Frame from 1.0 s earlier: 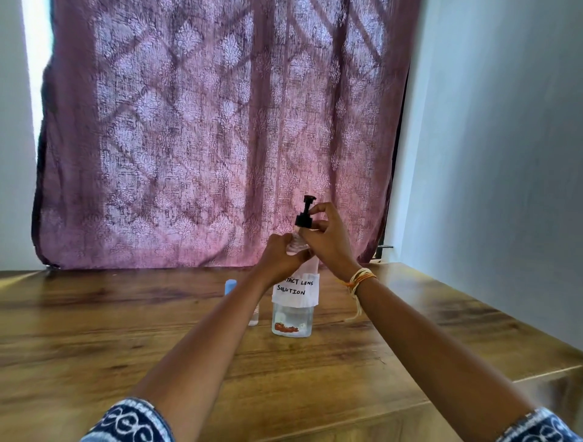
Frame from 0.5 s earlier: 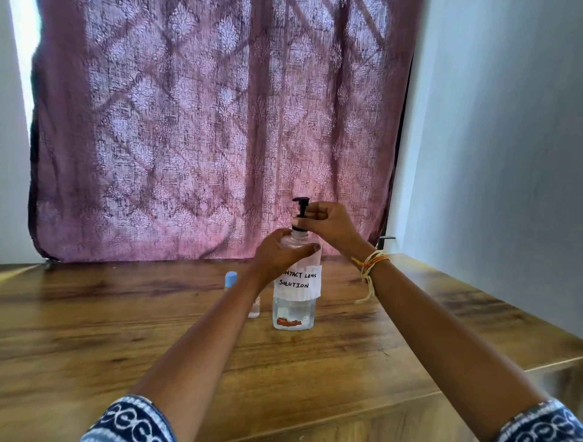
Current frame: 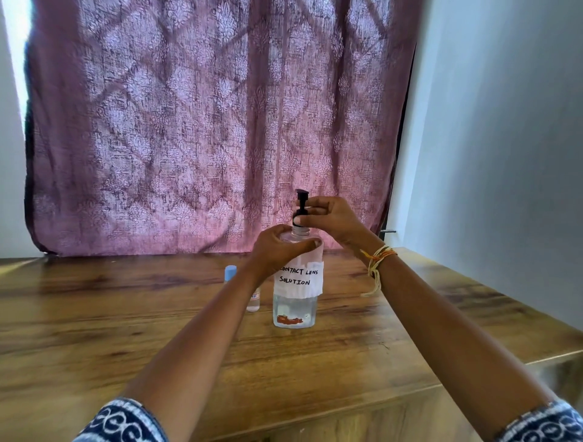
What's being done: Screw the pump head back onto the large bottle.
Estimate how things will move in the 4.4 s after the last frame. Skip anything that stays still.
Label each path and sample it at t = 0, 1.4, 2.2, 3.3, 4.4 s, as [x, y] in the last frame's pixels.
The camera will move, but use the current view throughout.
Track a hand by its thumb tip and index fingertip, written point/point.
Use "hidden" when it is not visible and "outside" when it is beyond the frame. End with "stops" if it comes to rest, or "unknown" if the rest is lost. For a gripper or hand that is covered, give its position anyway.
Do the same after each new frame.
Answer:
left hand: [317, 242]/[304, 236] [322, 244]/[306, 236] [320, 244]/[302, 237] [322, 244]/[299, 234] [287, 308]/[283, 287]
right hand: [297, 224]/[298, 210] [305, 227]/[295, 214] [301, 231]/[299, 216] [293, 229]/[300, 217] [292, 316]/[300, 291]

